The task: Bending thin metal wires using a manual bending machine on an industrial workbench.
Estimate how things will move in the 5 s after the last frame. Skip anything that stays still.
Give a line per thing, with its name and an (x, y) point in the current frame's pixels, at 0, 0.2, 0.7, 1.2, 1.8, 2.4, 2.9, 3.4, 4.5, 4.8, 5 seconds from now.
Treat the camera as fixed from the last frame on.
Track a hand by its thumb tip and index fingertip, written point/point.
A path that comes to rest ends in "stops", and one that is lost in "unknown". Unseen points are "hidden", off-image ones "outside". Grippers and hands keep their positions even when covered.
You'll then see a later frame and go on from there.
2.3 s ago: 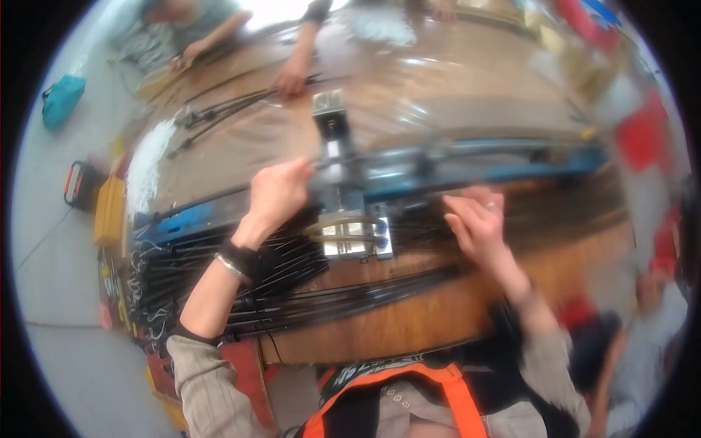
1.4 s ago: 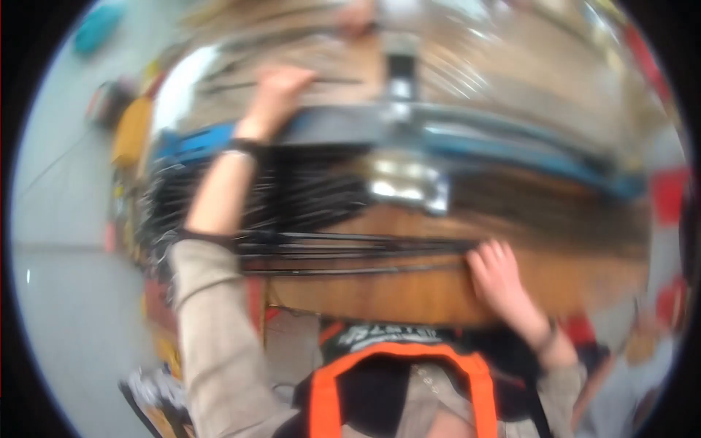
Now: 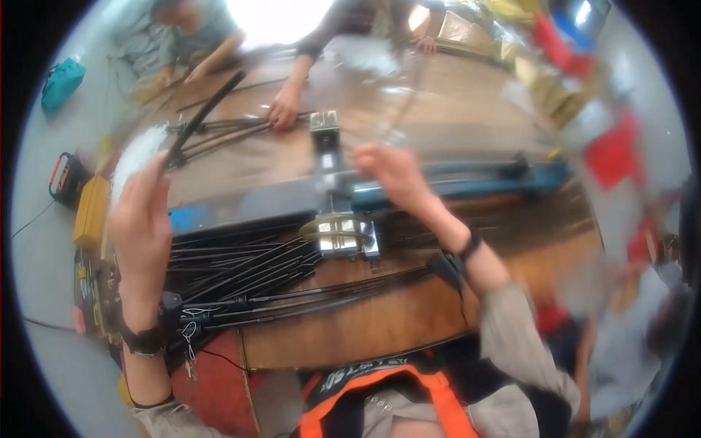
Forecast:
black rod with end fitting: (164, 164) (158, 218) (165, 232) (232, 197) (241, 197) (251, 193) (254, 101) stops
black rod with end fitting: hidden hidden hidden hidden hidden hidden hidden (227, 259) (161, 226) (227, 206) (221, 193)
long thin coil spring: (396, 123) (332, 100) (336, 142) (419, 168) hidden hidden hidden hidden hidden hidden hidden
long thin coil spring: hidden hidden hidden hidden hidden hidden hidden (479, 197) (293, 127) (412, 171) (416, 171)
left hand: (160, 180)/(161, 150) (153, 231)/(150, 207) (180, 223)/(181, 206) (300, 186)/(291, 189) (293, 181)/(285, 186) (296, 179)/(291, 182) (269, 226)/(270, 230) (280, 235)/(295, 214) (172, 224)/(172, 205) (282, 190)/(286, 187) (297, 184)/(291, 182)
right hand: (358, 161)/(353, 156) (310, 169)/(309, 164) (427, 159)/(423, 162) (489, 164)/(492, 164) (423, 221)/(422, 204) (397, 222)/(397, 209) (433, 289)/(431, 286) (481, 218)/(479, 213) (362, 157)/(359, 160) (489, 163)/(487, 163) (488, 165)/(487, 164)

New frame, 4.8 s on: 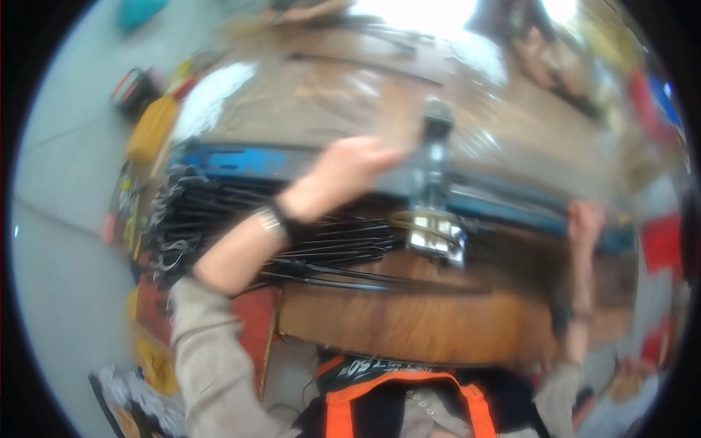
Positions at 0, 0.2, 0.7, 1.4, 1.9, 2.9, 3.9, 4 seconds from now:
black rod with end fitting: (318, 159) (315, 144) (314, 149) (340, 155) (355, 152) (381, 85) hidden hidden
black rod with end fitting: hidden hidden hidden hidden hidden (349, 211) (236, 154) (236, 157)
long thin coil spring: hidden hidden hidden hidden hidden hidden (415, 98) (428, 108)
left hand: (383, 162)/(388, 161) (399, 161)/(393, 157) (405, 162)/(392, 160) (394, 159)/(386, 160) (406, 153)/(405, 152) (451, 231)/(482, 214) (261, 150)/(265, 132) (261, 153)/(265, 136)
right hand: (575, 209)/(574, 208) (573, 210)/(573, 209) (572, 208)/(572, 206) (499, 244)/(503, 228) (485, 245)/(492, 237) (563, 272)/(568, 264) (464, 162)/(463, 164) (487, 170)/(484, 172)

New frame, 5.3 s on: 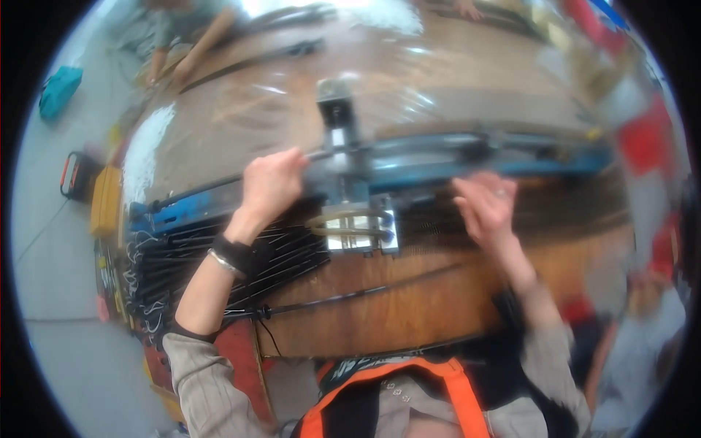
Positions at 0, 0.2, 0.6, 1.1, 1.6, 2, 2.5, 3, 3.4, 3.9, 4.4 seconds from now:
black rod with end fitting: (246, 177) (247, 176) (245, 169) (253, 62) (253, 62) (253, 62) (253, 62) (253, 62) (253, 62) (253, 62) hidden
black rod with end fitting: (323, 301) (323, 301) (323, 301) (318, 302) (215, 223) (125, 210) (159, 220) (169, 217) (161, 226) (236, 176) (248, 172)
long thin coil spring: hidden hidden hidden hidden (497, 187) (359, 70) (275, 75) (304, 34) (274, 100) (437, 141) (440, 145)
left hand: (304, 159)/(297, 166) (302, 160)/(294, 166) (312, 157)/(306, 159) (274, 212)/(272, 212) (221, 236)/(227, 217) (113, 231)/(107, 211) (148, 234)/(144, 216) (158, 230)/(154, 213) (158, 230)/(155, 215) (305, 160)/(297, 161) (316, 162)/(305, 166)
right hand: (462, 197)/(460, 180) (440, 206)/(437, 187) (425, 210)/(426, 193) (437, 282)/(436, 277) (493, 200)/(492, 187) (340, 124)/(338, 125) (296, 145)/(295, 140) (309, 142)/(312, 134) (381, 133)/(375, 133) (523, 141)/(523, 138) (508, 149)/(505, 138)

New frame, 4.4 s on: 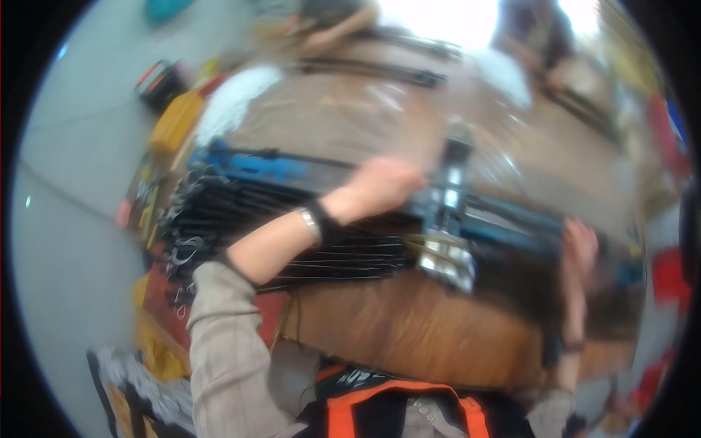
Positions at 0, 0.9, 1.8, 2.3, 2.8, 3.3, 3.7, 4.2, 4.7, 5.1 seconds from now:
black rod with end fitting: (334, 164) (366, 169) hidden hidden hidden hidden hidden hidden hidden hidden
black rod with end fitting: hidden hidden (299, 229) (350, 281) (397, 287) (501, 218) (501, 218) (483, 207) (423, 211) (396, 233)
left hand: (412, 183)/(400, 183) (405, 174)/(401, 175) (343, 241)/(351, 237) (375, 291)/(386, 288) (418, 303)/(425, 297) (496, 236)/(518, 226) (508, 234)/(525, 231) (483, 217)/(505, 215) (417, 218)/(451, 206) (393, 240)/(428, 227)
right hand: (561, 232)/(562, 222) (470, 265)/(479, 244) (465, 294)/(474, 291) (454, 303)/(454, 294) (470, 316)/(476, 294) (542, 275)/(557, 259) (569, 262)/(582, 251) (545, 273)/(558, 259) (536, 261)/(549, 246) (506, 257)/(518, 239)

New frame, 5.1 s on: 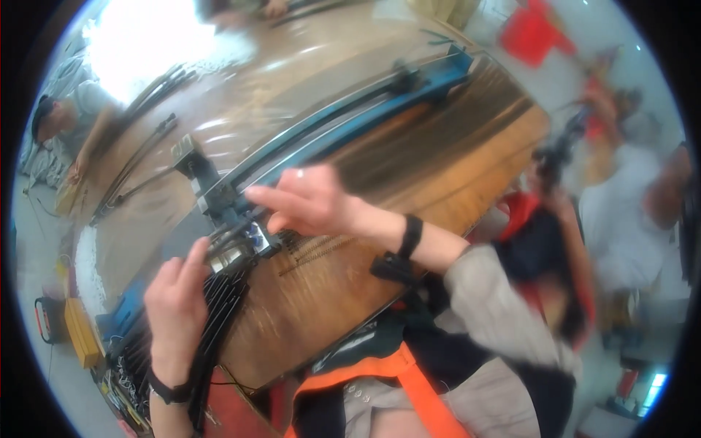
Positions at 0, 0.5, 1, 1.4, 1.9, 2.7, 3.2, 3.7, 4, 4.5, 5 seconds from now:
black rod with end fitting: (181, 274) (80, 349) (117, 367) (120, 374) (135, 410) (130, 384) (137, 281) (140, 261) (143, 265) (150, 260) (156, 248)
long thin coil spring: hidden (179, 130) (127, 174) (127, 190) (129, 201) (129, 201) (289, 140) (295, 130) (305, 125) (313, 126) hidden
left hand: (188, 278)/(193, 248) (83, 356)/(75, 340) (116, 365)/(110, 354) (118, 363)/(113, 354) (133, 405)/(124, 395) (130, 373)/(122, 361) (159, 255)/(158, 248) (181, 226)/(180, 217) (199, 208)/(195, 210) (200, 210)/(195, 216) (190, 212)/(189, 217)
right hand: (278, 195)/(266, 174) (210, 179)/(204, 173) (196, 212)/(197, 205) (213, 173)/(221, 171) (197, 201)/(195, 196) (199, 203)/(199, 200) (376, 88)/(374, 92) (378, 87)/(378, 89) (386, 87)/(386, 87) (388, 91)/(387, 89) (323, 220)/(312, 212)

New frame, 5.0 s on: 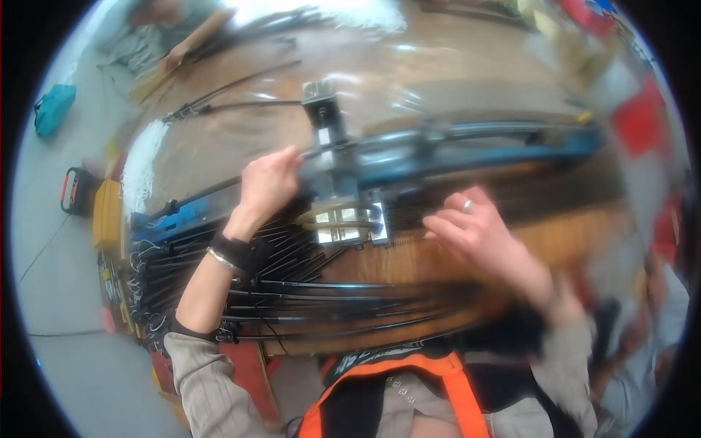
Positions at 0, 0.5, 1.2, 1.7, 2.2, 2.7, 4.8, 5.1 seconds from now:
black rod with end fitting: hidden hidden hidden (359, 281) (247, 227) (148, 250) (241, 181) (244, 180)
long thin coil spring: hidden hidden hidden hidden (514, 182) (284, 60) hidden hidden
left hand: (298, 159)/(293, 163) (298, 167)/(293, 171) (331, 286)/(336, 284) (387, 292)/(393, 281) (253, 228)/(268, 208) (145, 253)/(140, 235) (288, 163)/(282, 167) (294, 166)/(290, 172)
right hand: (438, 233)/(434, 221) (414, 201)/(407, 193) (429, 300)/(430, 275) (438, 283)/(455, 272) (514, 213)/(517, 201) (308, 143)/(308, 136) (431, 201)/(429, 181) (415, 206)/(412, 192)

